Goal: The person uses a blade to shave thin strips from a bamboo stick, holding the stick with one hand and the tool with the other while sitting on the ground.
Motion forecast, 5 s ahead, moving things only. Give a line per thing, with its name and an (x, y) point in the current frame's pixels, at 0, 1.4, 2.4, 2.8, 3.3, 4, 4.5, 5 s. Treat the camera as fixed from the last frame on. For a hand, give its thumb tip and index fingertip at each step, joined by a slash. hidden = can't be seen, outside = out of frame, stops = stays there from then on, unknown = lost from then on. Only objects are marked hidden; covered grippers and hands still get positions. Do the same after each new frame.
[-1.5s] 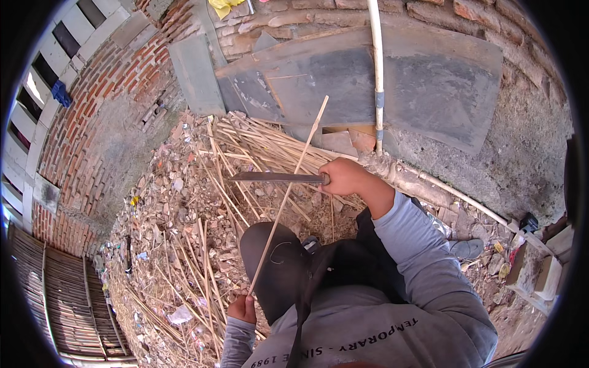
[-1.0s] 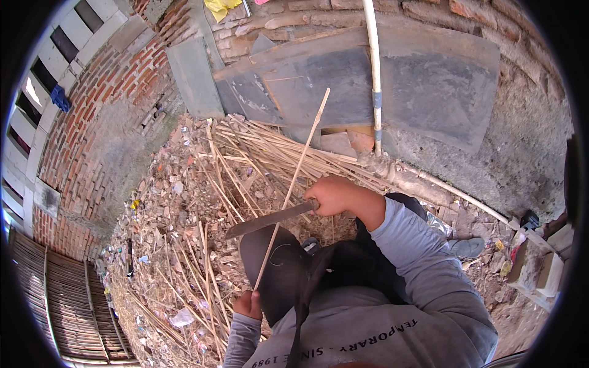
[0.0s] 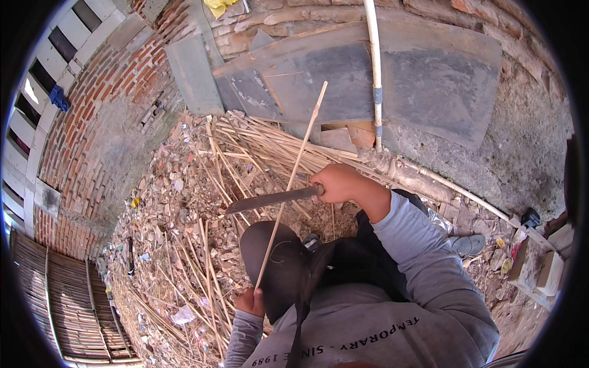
long dark machete: (276, 198) (276, 196) (275, 196) (276, 195) (281, 181) (284, 164) stops
right hand: (318, 199)/(316, 189) (318, 199)/(316, 189) (320, 201)/(315, 191) (320, 202)/(314, 189) (325, 190)/(323, 178) (326, 178)/(328, 170) stops

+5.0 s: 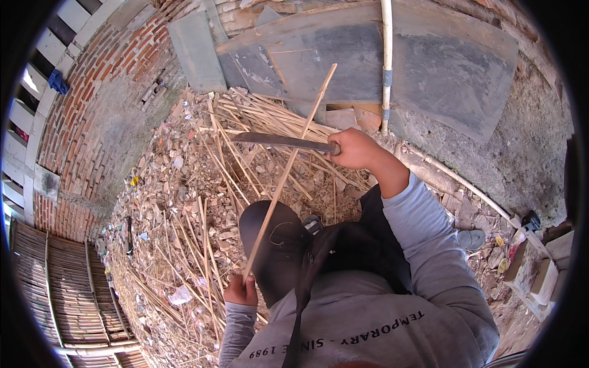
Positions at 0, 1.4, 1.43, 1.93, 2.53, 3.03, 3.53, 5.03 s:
long dark machete: (287, 142) (278, 169) (278, 169) (278, 169) (279, 169) (276, 177) (275, 170) (289, 134)
left hand: (251, 276)/(246, 284) (263, 273)/(258, 278) (263, 273)/(258, 278) (267, 274)/(260, 278) (268, 274)/(261, 279) (265, 274)/(259, 281) (262, 275)/(254, 281) (254, 279)/(243, 285)
right hand: (331, 159)/(331, 149) (323, 173)/(324, 163) (323, 174)/(324, 163) (322, 174)/(321, 164) (322, 175)/(324, 165) (322, 178)/(321, 167) (323, 174)/(321, 164) (332, 157)/(332, 148)

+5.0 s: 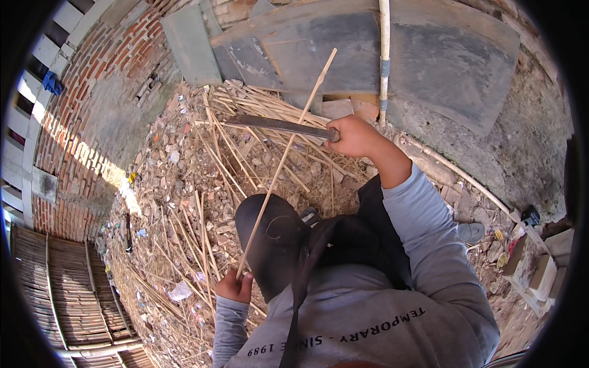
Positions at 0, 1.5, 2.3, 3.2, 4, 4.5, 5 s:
long dark machete: (284, 126) (277, 146) (276, 150) (277, 152) (275, 167) (277, 134) (275, 128)
thin bamboo stick: (283, 161) (286, 158) (287, 159) (287, 159) (287, 157) (275, 168) (269, 155)
left hand: (252, 274)/(241, 280) (263, 269)/(250, 276) (267, 269)/(257, 271) (269, 268)/(259, 274) (269, 269)/(259, 274) (246, 280)/(235, 288) (241, 271)/(230, 280)
right hand: (328, 149)/(329, 139) (323, 157)/(326, 150) (324, 160)/(325, 151) (322, 162)/(324, 153) (322, 168)/(320, 157) (323, 153)/(324, 144) (324, 147)/(323, 137)

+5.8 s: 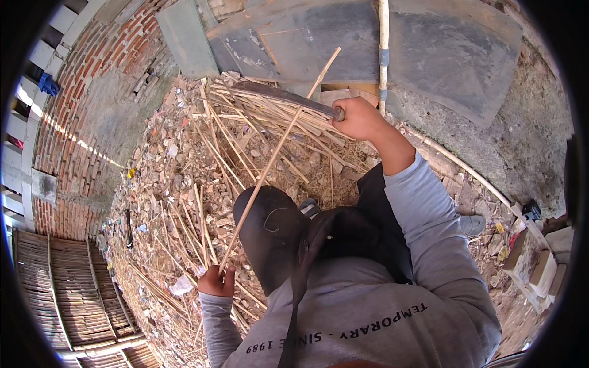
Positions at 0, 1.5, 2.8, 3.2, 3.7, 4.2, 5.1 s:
long dark machete: (289, 97) (271, 139) (275, 129) (276, 127) (275, 121) (264, 143) (270, 128)
thin bamboo stick: (273, 157) (275, 147) (276, 148) (278, 145) (270, 149) (271, 146) (277, 153)
left hand: (233, 268)/(223, 276) (249, 264)/(237, 274) (254, 263)/(246, 269) (257, 263)/(247, 270) (239, 265)/(228, 275) (239, 265)/(228, 274) (244, 272)/(229, 281)
right hand: (330, 124)/(334, 116) (321, 145)/(321, 134) (321, 142)/(324, 132) (322, 142)/(324, 132) (325, 137)/(326, 127) (317, 143)/(319, 134) (319, 141)/(323, 131)

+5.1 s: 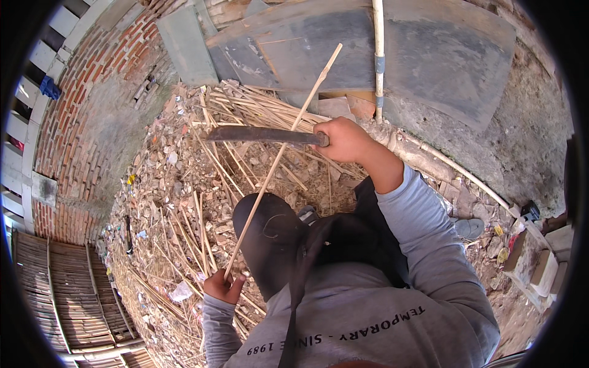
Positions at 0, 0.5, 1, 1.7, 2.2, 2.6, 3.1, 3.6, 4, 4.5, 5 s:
long dark machete: (271, 135) (279, 107) (287, 105) (278, 118) (275, 136) (273, 135) (274, 130) (264, 158) (264, 158) (268, 157) (266, 165)
thin bamboo stick: (277, 160) (274, 153) (276, 151) (273, 148) (275, 157) (276, 154) (275, 153) (269, 161) (270, 163) (270, 167) (267, 161)
left hand: (244, 277)/(229, 286) (244, 277)/(230, 286) (247, 276)/(233, 283) (250, 272)/(236, 281) (250, 275)/(234, 283) (249, 273)/(237, 282) (250, 272)/(238, 281) (240, 279)/(226, 287) (240, 283)/(225, 288) (231, 282)/(218, 289) (231, 281)/(219, 286)
right hand: (318, 148)/(322, 139) (324, 138)/(325, 127) (328, 130)/(333, 121) (324, 138)/(325, 129) (322, 148)/(323, 139) (319, 149)/(320, 139) (320, 146)/(321, 136) (316, 155)/(316, 145) (316, 155)/(315, 146) (319, 152)/(320, 143) (316, 160)/(315, 148)

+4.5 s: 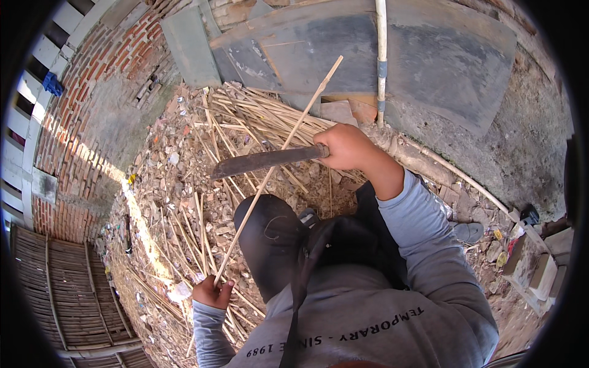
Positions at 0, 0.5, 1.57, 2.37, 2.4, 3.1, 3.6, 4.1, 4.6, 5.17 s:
long dark machete: (271, 158) (269, 165) (276, 136) (274, 163) (274, 165) (277, 145) (277, 144) (279, 143) (280, 141) (298, 104)
thin bamboo stick: (272, 168) (270, 162) (270, 153) (273, 159) (273, 161) (270, 156) (272, 156) (273, 156) (273, 155) (257, 170)
left hand: (231, 282)/(218, 289) (231, 281)/(219, 286) (236, 277)/(224, 283) (241, 276)/(229, 284) (241, 276)/(230, 284) (245, 275)/(233, 281) (248, 273)/(236, 279) (251, 270)/(243, 272) (251, 270)/(242, 276) (217, 277)/(222, 289)
right hand: (322, 154)/(323, 145) (319, 162)/(318, 150) (324, 150)/(322, 140) (321, 160)/(319, 151) (321, 160)/(319, 150) (322, 153)/(322, 144) (321, 154)/(323, 146) (322, 157)/(323, 146) (322, 157)/(323, 144) (333, 132)/(339, 122)

